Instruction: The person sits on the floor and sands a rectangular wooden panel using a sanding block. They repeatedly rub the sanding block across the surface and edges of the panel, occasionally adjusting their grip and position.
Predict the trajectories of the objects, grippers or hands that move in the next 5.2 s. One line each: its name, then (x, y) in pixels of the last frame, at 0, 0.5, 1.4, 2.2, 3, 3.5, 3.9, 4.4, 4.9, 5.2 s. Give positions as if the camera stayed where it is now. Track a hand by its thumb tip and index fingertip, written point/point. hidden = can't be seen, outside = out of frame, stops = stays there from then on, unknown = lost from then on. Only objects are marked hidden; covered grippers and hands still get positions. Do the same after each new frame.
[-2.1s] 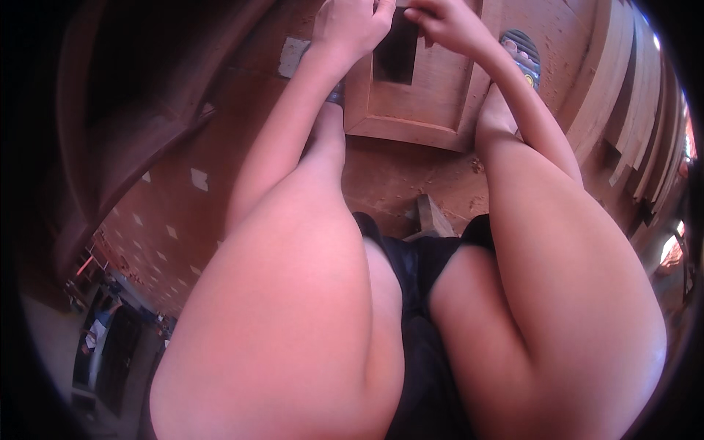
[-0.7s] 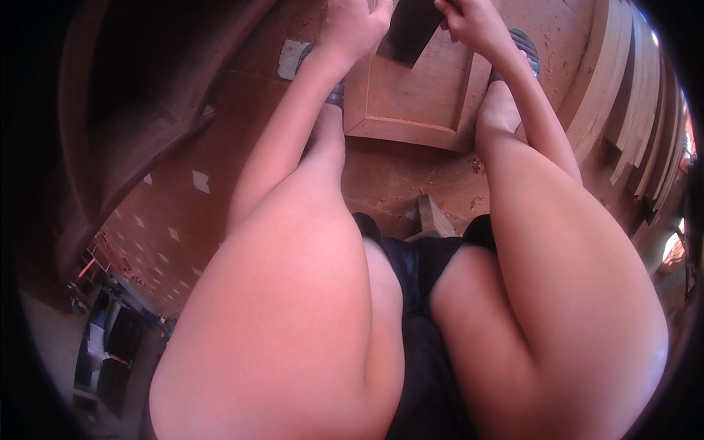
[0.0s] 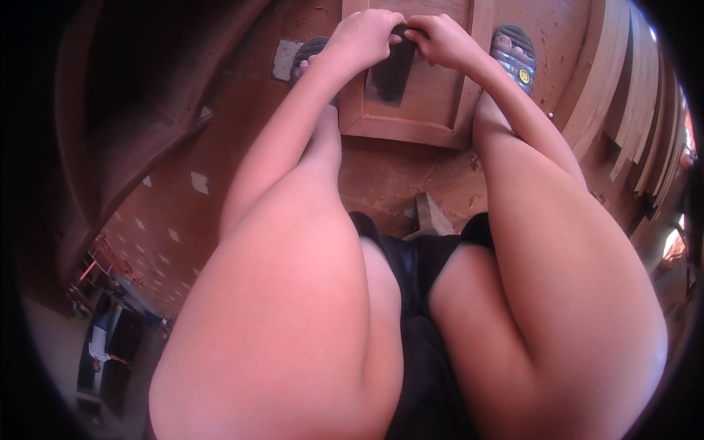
dark rectangular metal scraper plate: (393, 64) (393, 37) (395, 40) (389, 39) (386, 52) (387, 70) (389, 35) (390, 45) stops
left hand: (399, 32)/(402, 18) (392, 8)/outside (398, 13)/outside (387, 10)/outside (384, 26)/(386, 11) (388, 41)/(388, 27) (389, 10)/outside (390, 15)/(390, 3) stops
right hand: (404, 28)/(405, 28) (409, 3)/(413, 4) (413, 7)/(417, 9) (401, 4)/(406, 6) (395, 18)/(397, 16) (397, 33)/(401, 36) (405, 4)/(412, 9) (405, 12)/(412, 15) (407, 10)/(411, 10) (402, 8)/(406, 12)

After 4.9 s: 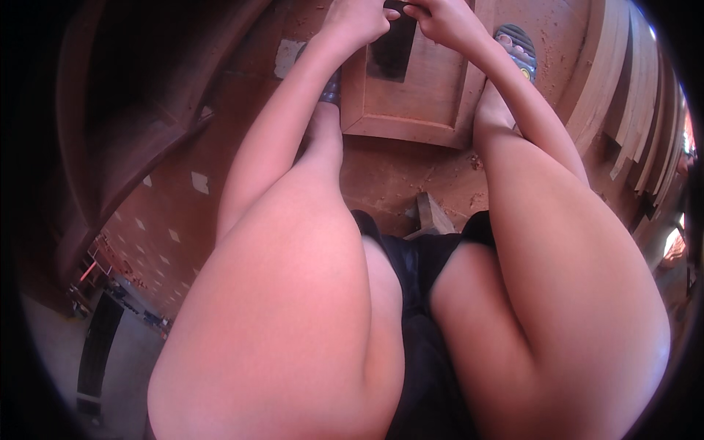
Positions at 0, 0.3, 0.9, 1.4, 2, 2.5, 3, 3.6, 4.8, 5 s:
dark rectangular metal scraper plate: (392, 43) (391, 43) (402, 26) (416, 5) (423, 19) (443, 27) (453, 48) (490, 16) (426, 79) (431, 81)
left hand: (391, 12)/(392, 2) (388, 13)/(388, 3) (396, 3)/outside outside (418, 26)/(423, 18) (410, 29)/(423, 11) (362, 17)/outside stops
right hand: (407, 10)/(411, 11) (402, 9)/(406, 12) outside/(418, 7) outside (458, 10)/(457, 6) (461, 38)/(445, 13) (468, 68)/(457, 44) (473, 18)/outside (429, 70)/(432, 42) (430, 64)/(439, 41)

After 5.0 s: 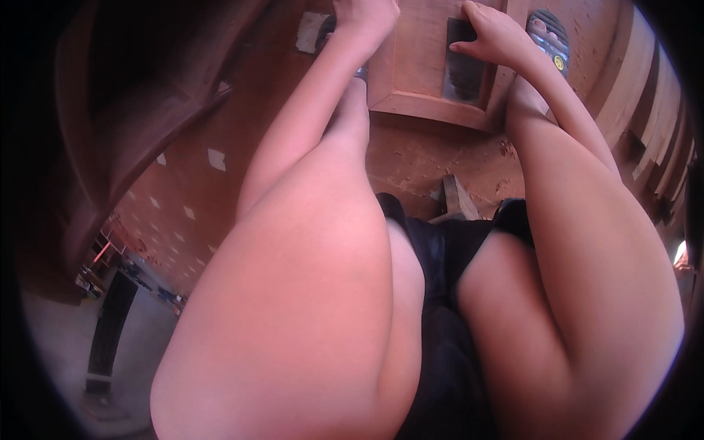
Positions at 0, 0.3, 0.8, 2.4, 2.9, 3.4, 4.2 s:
dark rectangular metal scraper plate: (464, 60) (466, 68) (493, 7) outside outside outside hidden
left hand: outside outside outside (464, 116)/(455, 105) (393, 45)/(389, 42) (378, 8)/outside outside
right hand: (465, 43)/(474, 21) (453, 52)/(458, 35) outside outside outside (475, 17)/(460, 1) unknown

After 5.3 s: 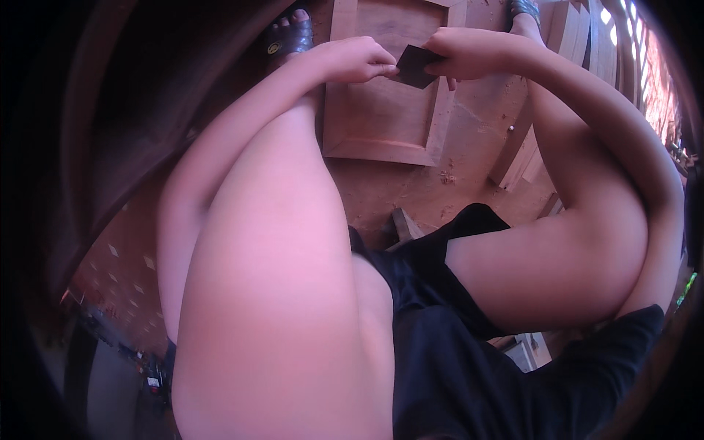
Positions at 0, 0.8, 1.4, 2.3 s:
dark rectangular metal scraper plate: (418, 66) (415, 29) (388, 43) (396, 100)
left hand: (396, 65)/(394, 68) (357, 19)/outside (378, 37)/(395, 25) (368, 92)/(383, 85)
right hand: (432, 68)/(441, 71) (424, 20)/(428, 20) (404, 47)/(403, 43) (413, 105)/(406, 97)

